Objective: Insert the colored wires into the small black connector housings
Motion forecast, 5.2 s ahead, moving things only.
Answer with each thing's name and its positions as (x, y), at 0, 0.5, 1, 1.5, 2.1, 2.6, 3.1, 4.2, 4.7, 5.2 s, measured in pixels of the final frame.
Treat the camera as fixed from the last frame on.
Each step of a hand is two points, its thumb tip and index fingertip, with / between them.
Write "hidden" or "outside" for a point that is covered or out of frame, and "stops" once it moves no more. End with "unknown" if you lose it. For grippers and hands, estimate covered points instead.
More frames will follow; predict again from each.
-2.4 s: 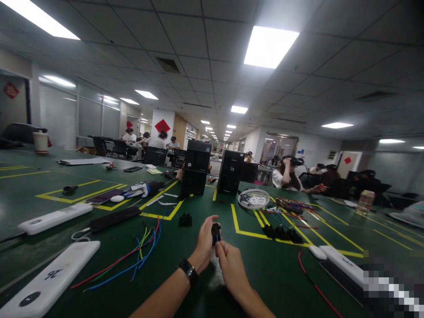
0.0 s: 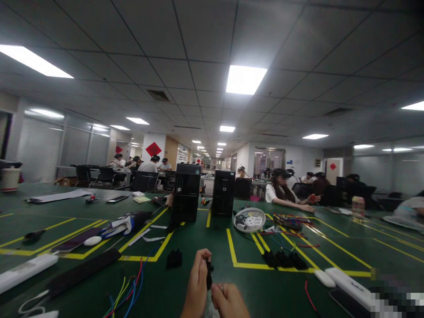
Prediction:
black connector housing: (209, 273) (206, 274) (208, 274) (192, 266) (206, 268) (198, 257) stops
short blue wire: hidden hidden (212, 283) (219, 278) (222, 277) (216, 275) (209, 297) hidden (140, 295) (140, 295)
black connector housing: (270, 259) (270, 259) (270, 259) (270, 259) (270, 259) (270, 259) (270, 259) (270, 259) (272, 258) (238, 270)
red wire: (309, 298) (309, 298) (309, 298) (309, 298) (309, 298) (309, 298) (309, 298) (309, 298) outside outside
left hand: (204, 258)/(209, 257) (205, 258)/(209, 258) (207, 257)/(209, 255) (192, 250)/(194, 246) (207, 247)/(208, 255) (200, 257)/(208, 250) (200, 297)/(202, 297) (199, 264)/(203, 248) (278, 262)/(268, 255) (248, 283)/(238, 260)
right hand: (210, 280)/(217, 304) (209, 279)/(217, 303) (209, 279)/(217, 307) (220, 277)/(225, 305) (218, 288)/(216, 291) (218, 285)/(212, 284) (213, 303)/outside (208, 291)/(208, 294) (306, 289)/(305, 289) (281, 282)/(276, 284)

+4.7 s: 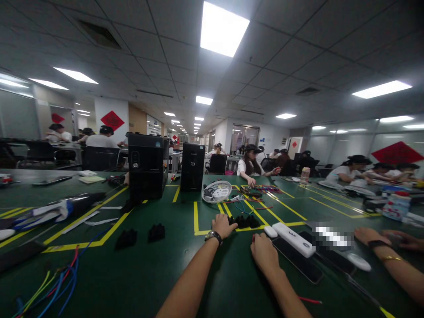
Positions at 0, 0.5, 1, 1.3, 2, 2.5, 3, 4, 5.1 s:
black connector housing: (233, 222) (193, 240) (142, 245) (140, 250) (143, 248) (150, 248) (149, 251) (151, 251) (145, 257)
red wire: (298, 297) (266, 281) outside outside outside outside outside outside outside
left hand: (237, 225)/(229, 220) (202, 249)/(195, 230) (145, 258)/(149, 231) (147, 259)/(152, 233) (151, 246)/(158, 233) (156, 248)/(162, 232) (156, 254)/(164, 234) (157, 250)/(162, 233) (145, 242)/(150, 236)
right hand: (255, 242)/(255, 242) (235, 242)/(231, 243) (155, 260)/(150, 257) (160, 265)/(155, 260) (154, 269)/(145, 269) (157, 268)/(147, 281) (156, 272)/(147, 288) (155, 271)/(146, 286) (154, 270)/(152, 289)

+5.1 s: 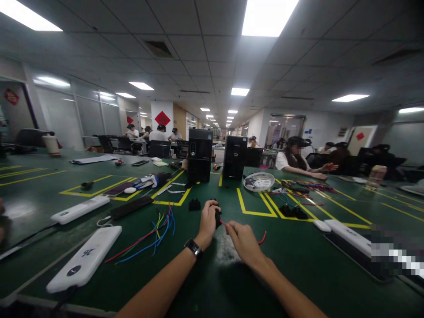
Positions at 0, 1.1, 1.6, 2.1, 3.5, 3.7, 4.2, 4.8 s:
black connector housing: (217, 217) (220, 219) (217, 216) (224, 228) (223, 205) stops
red wire: (257, 243) (250, 247) (249, 247) (256, 237) (262, 229) (285, 239) (326, 275) (421, 292)
bunch of colored wires: (156, 232) (156, 232) (156, 232) (156, 232) (162, 225) (158, 237) (222, 244) (332, 263)
left hand: (216, 207)/(218, 205) (218, 209)/(218, 205) (214, 207)/(213, 202) (220, 208)/(225, 214) (176, 223)/(181, 208) (172, 232)/(181, 211) (236, 230)/(239, 211) (351, 250)/(327, 224)
right hand: (227, 225)/(226, 237) (221, 233)/(220, 241) (220, 238)/(220, 244) (224, 237)/(229, 215) (232, 223)/(228, 213) (240, 227)/(237, 221) (258, 232)/(250, 231) (336, 249)/(328, 248)

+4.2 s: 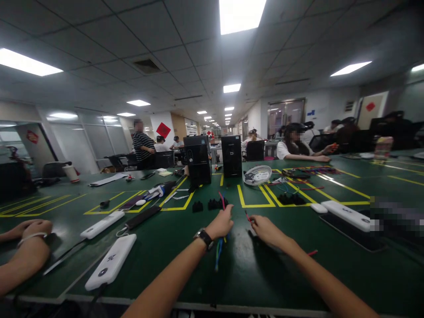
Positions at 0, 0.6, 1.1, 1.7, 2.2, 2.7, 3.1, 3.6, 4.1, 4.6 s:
red wire: (291, 247) (357, 239) (284, 231) stops
bunch of colored wires: (220, 237) (319, 240) (318, 236) stops
black connector housing: (285, 200) (285, 200) (283, 198) (272, 195) (225, 205) (208, 198) (209, 199) (208, 201) stops
long blue wire: hidden hidden hidden (315, 199) (272, 214) (235, 221) (235, 221) (234, 225) (234, 226) (236, 229)
left hand: (231, 223)/(234, 206) (336, 226)/(317, 206) (285, 201)/(278, 195) (276, 202)/(272, 192) (231, 211)/(225, 200) (208, 202)/(208, 191) (210, 200)/(210, 192) (210, 197)/(213, 194) (211, 198)/(215, 195) (211, 200)/(214, 199)
right hand: (253, 222)/(247, 222) (327, 228)/(321, 228) (301, 211)/(306, 209) (311, 188)/(309, 190) (253, 192)/(250, 192) (228, 215)/(226, 213) (228, 216)/(225, 214) (227, 220)/(223, 217) (226, 222)/(222, 219) (225, 221)/(220, 221)

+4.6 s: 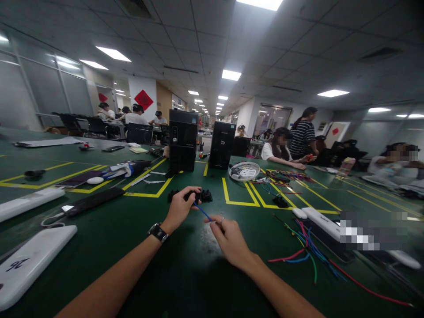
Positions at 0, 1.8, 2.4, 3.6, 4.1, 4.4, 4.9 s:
black connector housing: (192, 197) hidden (205, 206) stops
long blue wire: (222, 231) (257, 251) (243, 243) (247, 244) stops
right hand: (212, 223)/(204, 221) (216, 215)/(213, 227) (211, 221)/(207, 230) stops

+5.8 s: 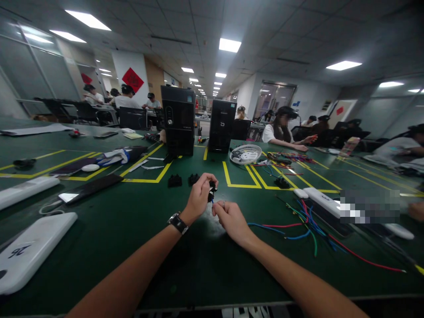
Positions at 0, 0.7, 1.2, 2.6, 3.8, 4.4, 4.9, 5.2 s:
black connector housing: (211, 190) (212, 192) (210, 192) (225, 181) (197, 178) stops
long blue wire: (252, 224) (251, 224) (256, 226) hidden (168, 212) stops
black connector housing: (282, 183) (282, 183) (282, 183) (282, 183) (282, 183) (282, 181) (281, 181) (245, 193)
left hand: (210, 180)/(216, 183) (209, 181)/(215, 181) (210, 182)/(209, 178) (191, 178)/(186, 166) (165, 176)/(164, 171) (283, 179)/(274, 174) (281, 191)/(279, 179) (253, 201)/(248, 189)
right hand: (215, 204)/(214, 216) (215, 204)/(215, 216) (218, 201)/(218, 213) (224, 184)/(223, 175) (200, 184)/(202, 183) (292, 184)/(290, 183) (293, 179)/(287, 174) (291, 173)/(280, 172)

